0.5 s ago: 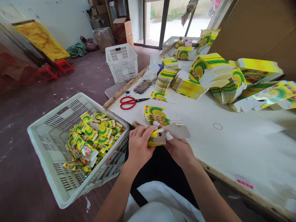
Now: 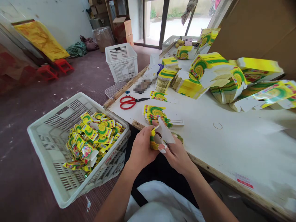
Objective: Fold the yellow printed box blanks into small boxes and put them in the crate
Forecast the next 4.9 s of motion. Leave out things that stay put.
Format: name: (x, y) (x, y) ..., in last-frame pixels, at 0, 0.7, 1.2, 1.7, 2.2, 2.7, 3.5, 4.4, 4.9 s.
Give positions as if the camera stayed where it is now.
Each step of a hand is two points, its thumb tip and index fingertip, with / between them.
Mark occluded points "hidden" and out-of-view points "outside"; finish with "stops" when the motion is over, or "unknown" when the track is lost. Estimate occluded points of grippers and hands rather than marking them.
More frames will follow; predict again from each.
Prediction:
yellow printed box blank: (159, 137) (156, 135) (154, 131) (155, 133) (157, 138) (158, 137) (154, 139) (149, 140) (153, 139)
left hand: (157, 144)/(156, 129) (158, 142)/(153, 128) (159, 137)/(143, 122) (160, 140)/(148, 124) (165, 153)/(154, 133) (161, 147)/(153, 130) (154, 146)/(150, 132) (149, 143)/(149, 136) (148, 141)/(139, 130)
right hand: (157, 143)/(155, 119) (161, 135)/(159, 119) (163, 131)/(155, 128) (165, 131)/(157, 123) (176, 137)/(164, 121) (165, 136)/(155, 134) (163, 140)/(155, 127) (159, 145)/(150, 142) (160, 144)/(155, 137)

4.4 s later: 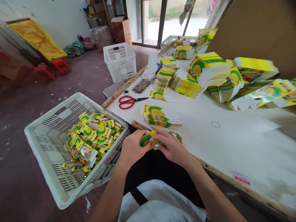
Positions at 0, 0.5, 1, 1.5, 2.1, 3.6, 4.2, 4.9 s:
yellow printed box blank: (154, 110) (154, 110) (154, 110) (154, 110) (149, 113) (148, 137) (153, 140) (147, 142)
left hand: (149, 142)/(149, 135) (147, 140)/(139, 130) (149, 137)/(142, 131) unknown
right hand: (159, 144)/(150, 141) (160, 143)/(155, 136) (160, 142)/(155, 131) (168, 119)/(167, 107) (158, 123)/(158, 111) (157, 137)/(146, 137) (160, 131)/(152, 130) (151, 143)/(141, 130)

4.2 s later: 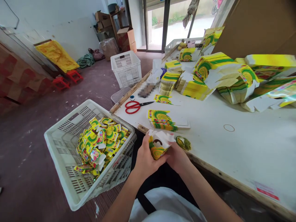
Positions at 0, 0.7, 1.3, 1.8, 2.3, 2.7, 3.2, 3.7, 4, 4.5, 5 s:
yellow printed box blank: (159, 145) (153, 147) (154, 142) (135, 133) hidden hidden hidden hidden hidden hidden hidden
yellow printed box blank: (160, 116) (160, 116) (160, 116) (160, 116) (159, 117) (160, 115) (138, 139) (146, 141) (148, 139) (153, 141) (159, 137)
left hand: (166, 154)/(151, 132) (159, 149)/(155, 135) (157, 151)/(152, 137) (139, 140)/(128, 132) (135, 137)/(124, 130) (142, 141)/(137, 134) (123, 132)/(137, 129) (137, 135)/(142, 135) (134, 135)/(137, 135) (160, 149)/(152, 134) (163, 149)/(150, 129)
right hand: (166, 136)/(157, 135) (157, 149)/(147, 135) (163, 148)/(155, 142) (159, 135)/(158, 119) (172, 122)/(165, 114) (172, 122)/(167, 113) (150, 151)/(148, 138) (146, 151)/(148, 143) (161, 140)/(152, 138) (161, 139)/(162, 121) (172, 132)/(155, 129)

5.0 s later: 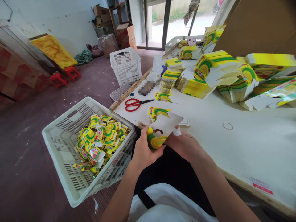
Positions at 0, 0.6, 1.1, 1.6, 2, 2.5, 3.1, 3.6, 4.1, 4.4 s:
yellow printed box blank: (160, 134) (164, 139) (164, 142) (157, 143) (157, 139) stops
left hand: (163, 146)/(151, 125) (166, 150)/(156, 127) (165, 152)/(160, 135) (164, 147)/(153, 131) (160, 147)/(155, 133) (159, 149)/(155, 133) (160, 150)/(156, 133) (159, 150)/(156, 134) stops
right hand: (173, 128)/(155, 125) (165, 133)/(155, 126) (165, 133)/(154, 129) (160, 142)/(147, 134) (162, 144)/(147, 139) (163, 145)/(150, 134) (163, 146)/(150, 137) (163, 143)/(156, 141) (163, 144)/(155, 143) (161, 146)/(153, 141)

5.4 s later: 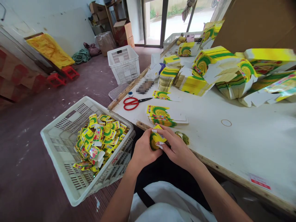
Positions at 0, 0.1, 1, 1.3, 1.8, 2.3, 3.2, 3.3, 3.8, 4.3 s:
yellow printed box blank: (159, 112) (159, 112) (159, 112) (159, 112) (159, 112) (159, 112) (159, 114) (159, 113) (134, 135) (140, 140)
left hand: (159, 148)/(158, 131) (159, 148)/(157, 132) (159, 149)/(156, 131) (159, 150)/(156, 131) (159, 143)/(153, 127) (158, 146)/(152, 133) (145, 135)/(141, 130) (147, 135)/(143, 131) (122, 127)/(139, 128) unknown
right hand: (162, 142)/(152, 131) (162, 142)/(151, 131) (163, 143)/(152, 136) (162, 143)/(157, 143) (165, 138)/(158, 127) (160, 139)/(155, 124) (170, 118)/(165, 112) (169, 118)/(165, 111) (147, 149)/(146, 138) (148, 148)/(143, 143)

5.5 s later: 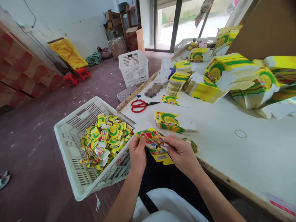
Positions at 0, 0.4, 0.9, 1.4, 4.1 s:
yellow printed box blank: (154, 142) (153, 140) (168, 144) (160, 147) hidden
left hand: (146, 134)/(148, 134) (161, 150)/(146, 125) (169, 154)/(163, 135) (167, 150)/(165, 136) (110, 148)/(113, 146)
right hand: (166, 143)/(156, 141) (171, 141)/(160, 144) (162, 140)/(158, 129) (164, 149)/(155, 133) (189, 128)/(184, 123)

